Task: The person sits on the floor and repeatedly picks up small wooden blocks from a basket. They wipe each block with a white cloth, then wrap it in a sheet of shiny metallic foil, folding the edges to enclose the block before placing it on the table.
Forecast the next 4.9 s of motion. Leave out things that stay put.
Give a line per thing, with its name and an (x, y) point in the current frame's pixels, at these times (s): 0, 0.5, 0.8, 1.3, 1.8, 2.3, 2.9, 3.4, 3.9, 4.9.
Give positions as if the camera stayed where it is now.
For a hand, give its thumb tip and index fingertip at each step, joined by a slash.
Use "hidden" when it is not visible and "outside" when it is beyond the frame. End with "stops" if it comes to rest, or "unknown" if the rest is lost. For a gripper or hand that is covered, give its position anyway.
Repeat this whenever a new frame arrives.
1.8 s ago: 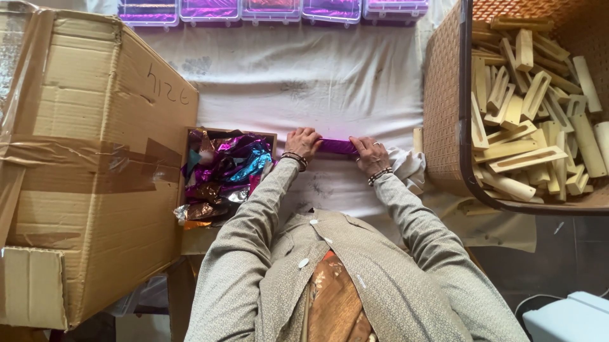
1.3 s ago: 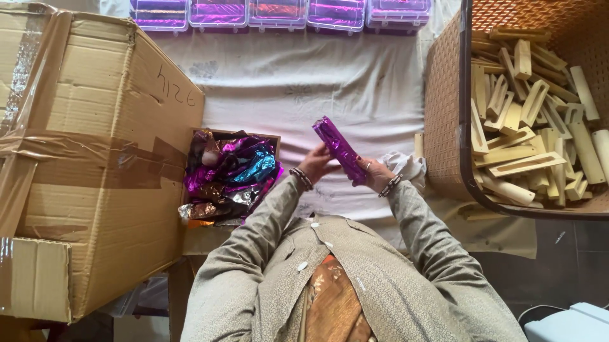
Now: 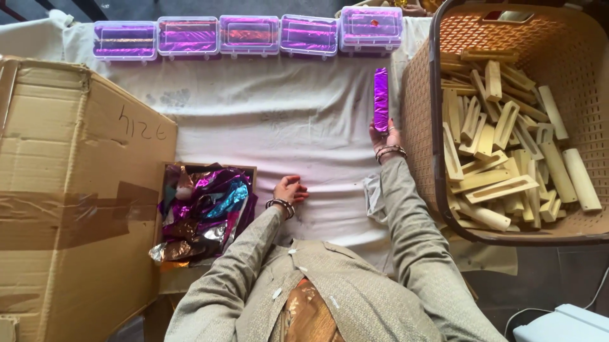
slotted wooden block: (501, 189) (501, 189) (501, 189) (501, 189) (530, 141) (513, 182) (512, 161) (470, 130) (328, 166) (345, 164)
slotted wooden block: (452, 152) (452, 152) (452, 152) (452, 152) (452, 152) (452, 152) (452, 152) (465, 133) (327, 169) (313, 168)
white wiping cloth: (374, 198) (374, 198) (374, 198) (374, 198) (374, 198) (374, 198) (374, 198) (374, 198) (374, 198) (339, 178)
left hand: (297, 182)/(299, 177) (299, 183)/(300, 178) (300, 180)/(300, 173) (299, 179)/(302, 171) (300, 180)/(302, 172) (302, 182)/(304, 175) (301, 182)/(303, 175) (301, 182)/(304, 175) (294, 176)/(289, 158) (328, 172)/(331, 171)
right hand: (392, 117)/(382, 117) (402, 123)/(398, 124) (387, 147)/(386, 147) (469, 136)/(469, 134) (526, 161)/(540, 148) (514, 176)/(512, 158) (518, 168)/(520, 160) (460, 155)/(477, 140) (340, 173)/(339, 153) (334, 173)/(331, 169)

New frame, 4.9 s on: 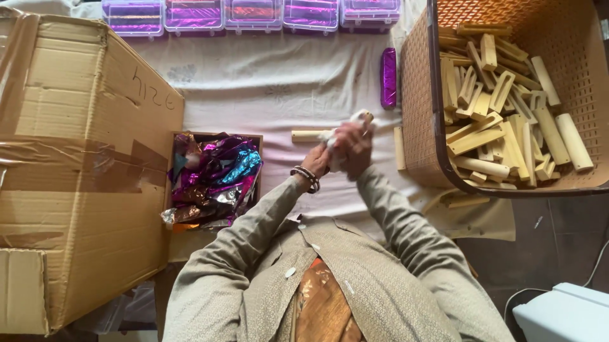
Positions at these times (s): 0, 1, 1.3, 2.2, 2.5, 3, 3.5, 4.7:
slotted wooden block: (348, 135) (341, 142) (342, 142) (346, 160) (334, 148) stops
slotted wooden block: (317, 136) (317, 136) (317, 136) (317, 136) (323, 137) (316, 138) (339, 142) (328, 168)
white wiping cloth: (344, 139) (330, 152) (368, 126) (360, 132) (376, 151) (360, 144) (378, 122) (342, 170)
left hand: (331, 146)/(334, 146) (319, 146)/(326, 148) (328, 152)/(331, 154) (335, 165)/(340, 161) (315, 143)/(316, 139) (318, 151)/(311, 150) (324, 153)/(331, 154) (317, 170)/(316, 164)
right hand: (338, 138)/(336, 136) (356, 131)/(358, 127) (375, 113)/(369, 111) (359, 125)/(359, 128) (370, 154)/(376, 141) (353, 141)/(365, 139) (374, 116)/(373, 119) (343, 181)/(339, 168)

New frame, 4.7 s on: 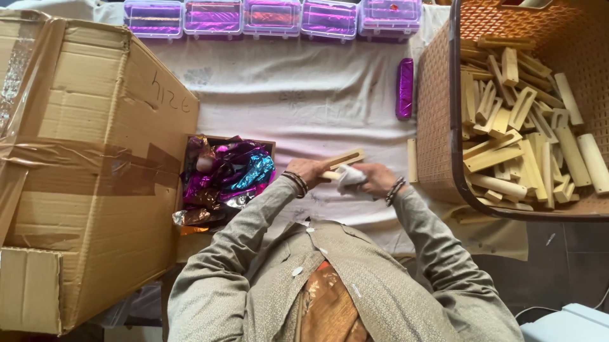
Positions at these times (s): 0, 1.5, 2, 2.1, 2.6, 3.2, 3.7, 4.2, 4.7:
white wiping cloth: (349, 178) (406, 166) stops
bronze and silver foil sheet: hidden hidden hidden hidden (245, 179) (244, 165) (251, 163) (292, 149) (354, 133)
left hand: (324, 177)/(323, 171) (319, 181)/(315, 167) (218, 174)/(198, 157) (228, 181)/(217, 165) (236, 181)/(235, 174) (231, 178)/(234, 157) (231, 178)/(234, 175) (228, 174)/(232, 170) (226, 169)/(222, 155)
right hand: (349, 189)/(347, 176) (370, 170)/(379, 154) (296, 169)/(295, 151) (276, 167)/(275, 151) (256, 177)/(248, 172) (258, 178)/(254, 173) (272, 176)/(272, 172) (338, 160)/(336, 162) (379, 154)/(379, 151)

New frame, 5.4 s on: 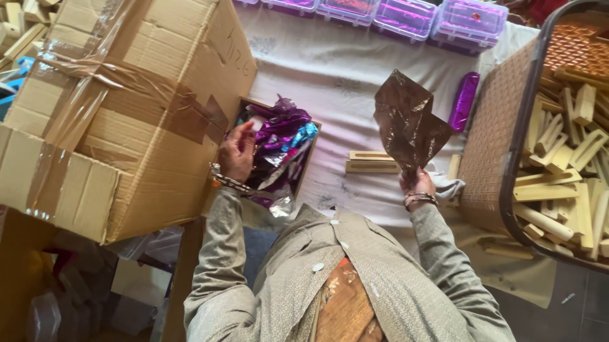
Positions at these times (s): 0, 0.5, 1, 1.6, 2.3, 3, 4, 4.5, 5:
slotted wooden block: (374, 156) (374, 156) (374, 156) (374, 156) (412, 137) (384, 145) (389, 149) (388, 146) (390, 139)
slotted wooden block: (372, 166) (372, 166) (372, 166) (372, 166) (405, 140) (378, 152) (382, 159) (384, 150) (386, 143)
bronze and silver foil sheet: (409, 123) (411, 116) (380, 115) (352, 120) (377, 144) (383, 138) (377, 147) stops
left hand: (252, 133)/(251, 122) (362, 169)/(365, 157) (351, 168)/(353, 154) (353, 170)/(363, 148) (362, 173)/(370, 167) (361, 156)/(346, 136) (361, 190)/(365, 183) stops
right hand: (420, 167)/(418, 164) (415, 163)/(417, 161) (398, 146)/(388, 142) (381, 179)/(386, 151) (408, 157)/(418, 149) (396, 164)/(397, 154) (388, 169)/(395, 165) (395, 158)/(394, 158) (400, 158)/(403, 144)

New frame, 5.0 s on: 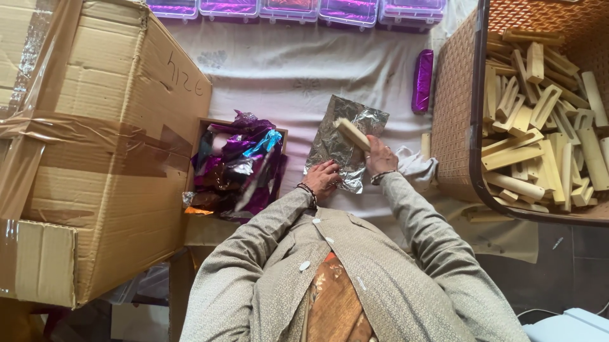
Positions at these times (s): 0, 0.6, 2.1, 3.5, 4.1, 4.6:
slotted wooden block: (355, 133) (384, 137) (334, 158) (334, 152) hidden hidden
slotted wooden block: (352, 138) (382, 143) (334, 161) (334, 157) hidden hidden
bronze and silver foil sheet: (346, 143) (346, 142) (323, 119) (340, 116) stops
left hand: (337, 188)/(342, 179) (336, 189)/(341, 179) (328, 170)/(324, 152) (318, 156)/(324, 147) (317, 136)/(319, 128) (323, 148)/(325, 140)
right hand: (370, 148)/(370, 135) (366, 152)/(371, 135) (350, 159)/(340, 150) (343, 162)/(342, 142) (356, 145)/(354, 141) (353, 145)/(346, 136)

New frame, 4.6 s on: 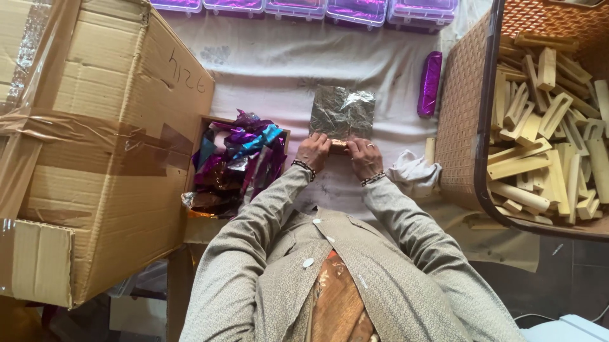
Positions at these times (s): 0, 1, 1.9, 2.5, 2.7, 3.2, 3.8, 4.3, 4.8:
bronze and silver foil sheet: (342, 119) (341, 116) (345, 124) (345, 131) (344, 131) (342, 138) (340, 139) (338, 157) (340, 161)
left hand: (325, 151)/(327, 143) (327, 141)/(328, 131) (327, 137)/(333, 127) (325, 140)/(332, 133) (334, 142)/(333, 131) (331, 139)/(334, 131) (326, 144)/(331, 132) (330, 154)/(332, 142) (330, 140)/(340, 132)
right hand: (355, 149)/(349, 140) (349, 146)/(349, 132) (345, 145)/(353, 133) (349, 146)/(352, 138) (355, 137)/(351, 132) (349, 147)/(349, 139) (351, 148)/(352, 135) (347, 163)/(350, 155) (352, 164)/(344, 171)

